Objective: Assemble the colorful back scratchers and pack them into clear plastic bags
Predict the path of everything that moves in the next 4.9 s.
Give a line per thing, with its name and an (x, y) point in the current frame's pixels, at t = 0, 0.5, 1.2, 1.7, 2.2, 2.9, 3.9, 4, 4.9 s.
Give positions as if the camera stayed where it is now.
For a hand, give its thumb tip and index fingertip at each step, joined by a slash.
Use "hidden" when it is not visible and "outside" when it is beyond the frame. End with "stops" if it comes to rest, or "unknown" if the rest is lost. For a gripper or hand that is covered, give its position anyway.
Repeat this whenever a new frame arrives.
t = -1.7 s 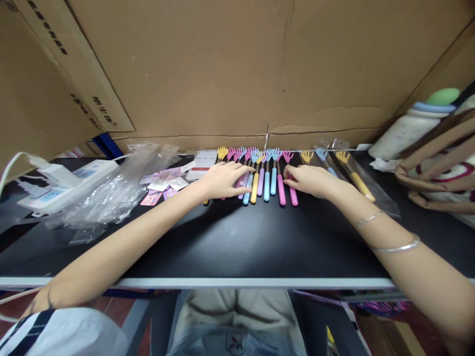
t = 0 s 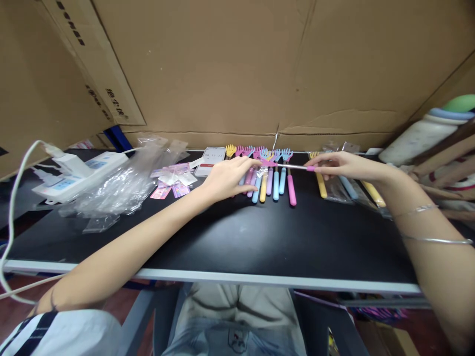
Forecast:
pink back scratcher: (303, 168) (297, 178) (286, 179) (272, 185) (273, 177) (264, 184) (253, 180) (251, 181) (239, 186)
left hand: (255, 189)/(258, 166) (256, 189)/(256, 166) (260, 193)/(263, 176) (262, 195)/(266, 179) (254, 183)/(257, 159) (238, 187)/(249, 177) (237, 186)/(246, 177) (240, 188)/(247, 179) (242, 190)/(249, 179)
right hand: (312, 170)/(304, 169) (312, 180)/(303, 179) (301, 181)/(294, 176) (280, 188)/(277, 183) (286, 180)/(284, 174) (276, 186)/(274, 177) (273, 183)/(275, 183) (269, 186)/(274, 185) (279, 184)/(263, 181)

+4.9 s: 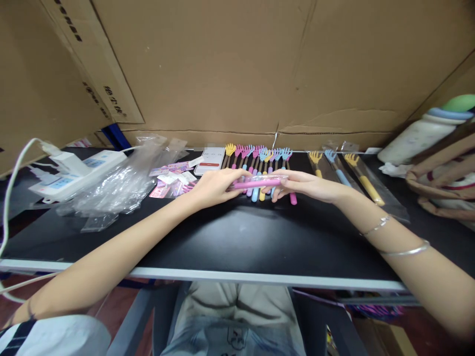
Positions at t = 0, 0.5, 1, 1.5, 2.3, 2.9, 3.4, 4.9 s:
pink back scratcher: (239, 185) (237, 188) (237, 185) (236, 182) (272, 151) (260, 176) (259, 184) (258, 182)
clear plastic bag: (237, 184) (237, 186) (237, 184) (236, 182) (270, 149) (260, 176) (259, 184) (258, 179)
left hand: (241, 189)/(249, 178) (243, 191)/(252, 181) (251, 203)/(254, 177) (249, 187)/(249, 181) (283, 153)/(278, 150) (264, 181)/(263, 178) (260, 204)/(255, 191) (263, 220)/(255, 204)
right hand: (279, 183)/(262, 180) (274, 187)/(266, 184) (271, 183)/(260, 181) (270, 183)/(260, 179) (284, 168)/(282, 149) (267, 189)/(271, 183) (268, 194)/(267, 190) (267, 210)/(264, 209)

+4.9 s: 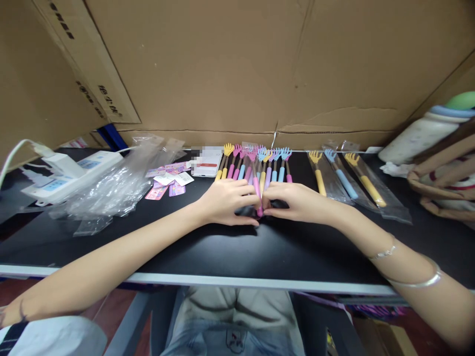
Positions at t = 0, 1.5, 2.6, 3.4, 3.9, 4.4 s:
left hand: (261, 222)/(253, 206) (256, 195)/(251, 197) (257, 208)/(258, 199) (257, 209)/(253, 206) (250, 205)/(253, 204) (247, 211)/(252, 206)

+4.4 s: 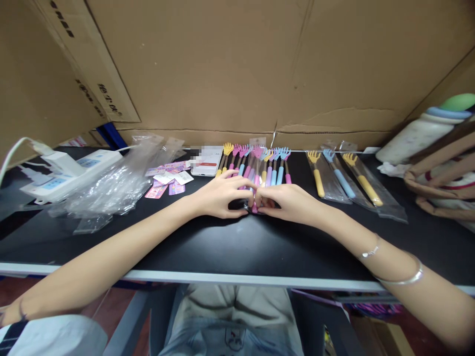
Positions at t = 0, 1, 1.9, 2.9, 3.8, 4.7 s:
pink back scratcher: (257, 180) (263, 176) (259, 172) (261, 172) (282, 160) (358, 178)
clear plastic bag: (257, 176) (264, 172) (260, 170) (262, 168) (280, 157) (359, 177)
left hand: (246, 209)/(251, 204) (255, 195)/(251, 194) (254, 196)/(257, 183) (252, 190)/(261, 187) (241, 182)/(245, 190) (240, 189)/(238, 198)
right hand: (261, 210)/(259, 209) (257, 203)/(250, 181) (260, 189)/(268, 186) (259, 194)/(253, 179) (294, 192)/(290, 178) (370, 200)/(361, 195)

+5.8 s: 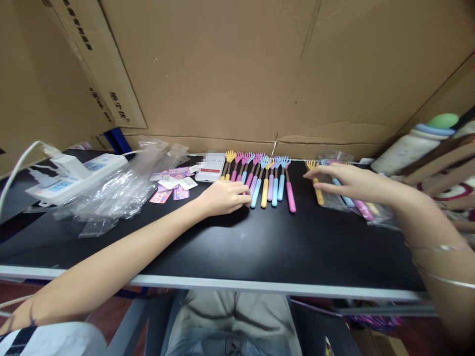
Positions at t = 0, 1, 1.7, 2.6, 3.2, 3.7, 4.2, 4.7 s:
pink back scratcher: (289, 185) (295, 190) (296, 192) stops
clear plastic bag: hidden hidden (137, 177) (171, 161) (227, 216) (237, 203) (234, 201) (232, 199)
left hand: (244, 199)/(246, 203) (213, 161)/(213, 164) (155, 161)/(149, 155) (185, 130)/(186, 121) (252, 196)/(256, 196) (246, 193)/(247, 189) (242, 191)/(241, 190) (239, 189)/(239, 190)
right hand: (313, 185)/(305, 179) (292, 187)/(292, 189) (290, 187)/(290, 188) (290, 187)/(289, 188) (287, 176)/(284, 186) (281, 178)/(281, 185) stops

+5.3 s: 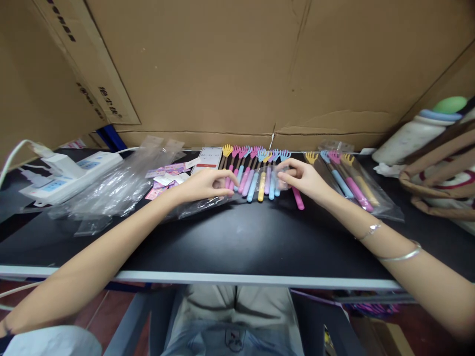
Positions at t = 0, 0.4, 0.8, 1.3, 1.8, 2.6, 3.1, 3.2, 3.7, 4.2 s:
clear plastic bag: (226, 195) (226, 195) (225, 194) (223, 194) (234, 205) (235, 205) (235, 205) (235, 205) (226, 192) (216, 158)
left hand: (235, 193)/(236, 189) (234, 193)/(236, 186) (234, 192)/(237, 185) (233, 192)/(236, 186) (241, 207)/(246, 200) (240, 205)/(247, 200) (241, 204)/(246, 200) (241, 204)/(246, 200) (240, 174)/(243, 173) (224, 154)/(210, 160)
right hand: (276, 175)/(277, 173) (273, 179)/(276, 178) (274, 176)/(277, 175) (274, 173)/(278, 173) (270, 181)/(268, 175) (265, 189)/(265, 189) (266, 183)/(267, 186) (266, 183)/(268, 185) (280, 164)/(281, 164) (266, 192)/(261, 183)

